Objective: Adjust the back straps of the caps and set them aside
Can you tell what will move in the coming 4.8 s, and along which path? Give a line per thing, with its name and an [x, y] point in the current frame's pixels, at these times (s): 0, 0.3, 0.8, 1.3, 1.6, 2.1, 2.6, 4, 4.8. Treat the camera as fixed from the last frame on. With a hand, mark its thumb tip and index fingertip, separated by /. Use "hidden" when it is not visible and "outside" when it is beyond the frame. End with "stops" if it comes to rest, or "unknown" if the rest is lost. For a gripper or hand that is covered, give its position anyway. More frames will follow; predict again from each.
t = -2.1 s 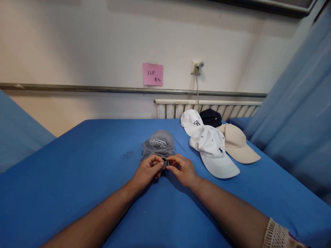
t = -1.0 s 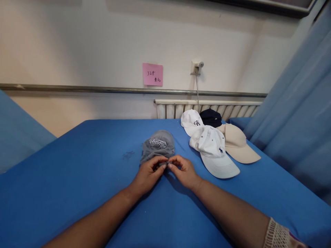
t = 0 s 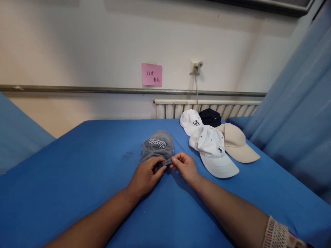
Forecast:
left hand: [165, 168]/[166, 161] [166, 169]/[168, 163] [164, 163]/[165, 163] [165, 165]/[164, 164] [165, 169]/[168, 170] [166, 170]/[170, 170] [166, 169]/[171, 163] [164, 165]/[161, 170] [166, 165]/[164, 170]
right hand: [171, 158]/[173, 162] [172, 157]/[174, 161] [172, 158]/[171, 161] [169, 164]/[169, 161] [169, 166]/[168, 165] [169, 167]/[168, 167] [169, 163]/[171, 164] stops

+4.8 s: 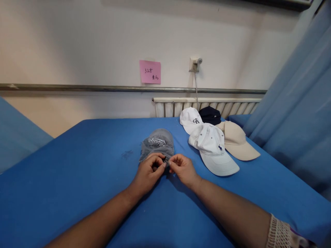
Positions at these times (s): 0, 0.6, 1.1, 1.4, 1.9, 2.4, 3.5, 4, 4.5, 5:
left hand: [166, 164]/[163, 169] [163, 162]/[160, 168] [161, 163]/[159, 168] [161, 163]/[159, 168] [164, 162]/[162, 166] [165, 162]/[160, 167] [165, 164]/[163, 161] [166, 172]/[168, 167] stops

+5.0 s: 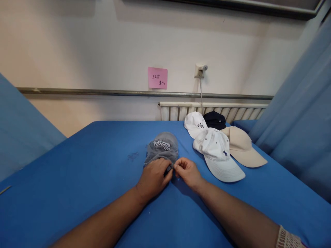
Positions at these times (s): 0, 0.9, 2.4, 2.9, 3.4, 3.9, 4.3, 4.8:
left hand: [172, 171]/[172, 170] [169, 170]/[172, 164] [172, 176]/[171, 176] [167, 172]/[170, 167] [165, 174]/[168, 169] [170, 178]/[172, 175] [170, 177]/[171, 174] [156, 169]/[158, 167]
right hand: [172, 164]/[175, 168] [175, 161]/[176, 162] [173, 165]/[177, 169] [171, 174]/[169, 165] [172, 172]/[171, 171] [172, 167]/[176, 172] [173, 167]/[177, 172] [174, 171]/[177, 174]

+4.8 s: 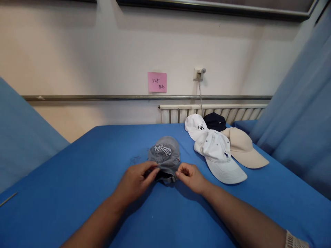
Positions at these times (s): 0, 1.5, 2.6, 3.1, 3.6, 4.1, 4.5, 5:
gray baseball cap with white lettering: [164, 158] [161, 169] [157, 176] [168, 156] [170, 159] [176, 165] [174, 161] [153, 159]
left hand: [158, 172]/[160, 170] [155, 174]/[155, 176] [154, 147]/[158, 147] [139, 143]/[136, 138] [146, 159]/[152, 163] [157, 161]/[169, 172] [159, 163]/[164, 160] [134, 153]/[140, 145]
right hand: [176, 174]/[179, 177] [165, 198]/[167, 199] [180, 160]/[177, 166] [186, 156]/[185, 157] [189, 154]/[188, 153] [190, 155]/[189, 154] [190, 156]/[188, 154] [183, 163]/[184, 165]

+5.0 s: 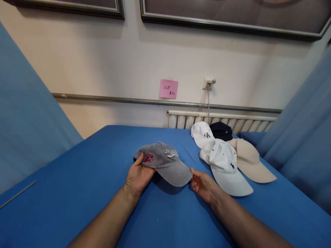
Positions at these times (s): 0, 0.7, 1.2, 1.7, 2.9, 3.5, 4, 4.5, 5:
gray baseball cap with white lettering: [162, 161] [190, 134] [186, 131] [189, 141] hidden [187, 144] stops
left hand: [145, 154]/[150, 147] [152, 157]/[159, 154] [157, 162]/[160, 159] [159, 162]/[162, 159] [161, 163]/[163, 161] [172, 175]/[172, 172] [172, 179]/[173, 177] [171, 170]/[171, 160] [163, 143]/[138, 113]
right hand: [189, 168]/[190, 170] [195, 148]/[200, 149] [193, 140]/[198, 141] [194, 151]/[198, 155] unknown

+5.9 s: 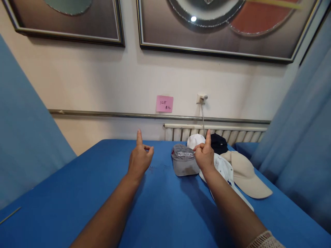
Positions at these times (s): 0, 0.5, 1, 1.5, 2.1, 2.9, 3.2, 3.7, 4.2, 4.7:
gray baseball cap with white lettering: [185, 159] [185, 159] [183, 159] [172, 177] [176, 176] stops
left hand: [153, 148]/[138, 131] [161, 178]/[160, 173] [162, 189]/[163, 184] [146, 169]/[154, 171] [159, 190]/[167, 184] [168, 183]/[168, 180] [168, 184]/[167, 181] [167, 185]/[165, 183] [168, 189]/[167, 185] [169, 188]/[168, 186]
right hand: [199, 149]/[209, 132] [192, 166]/[194, 161] [189, 164]/[193, 168] [194, 194]/[185, 191] [177, 181]/[175, 179] [167, 186]/[168, 183] [168, 185]/[168, 186] [169, 189]/[167, 190] [169, 185]/[171, 187] [169, 184]/[172, 184]

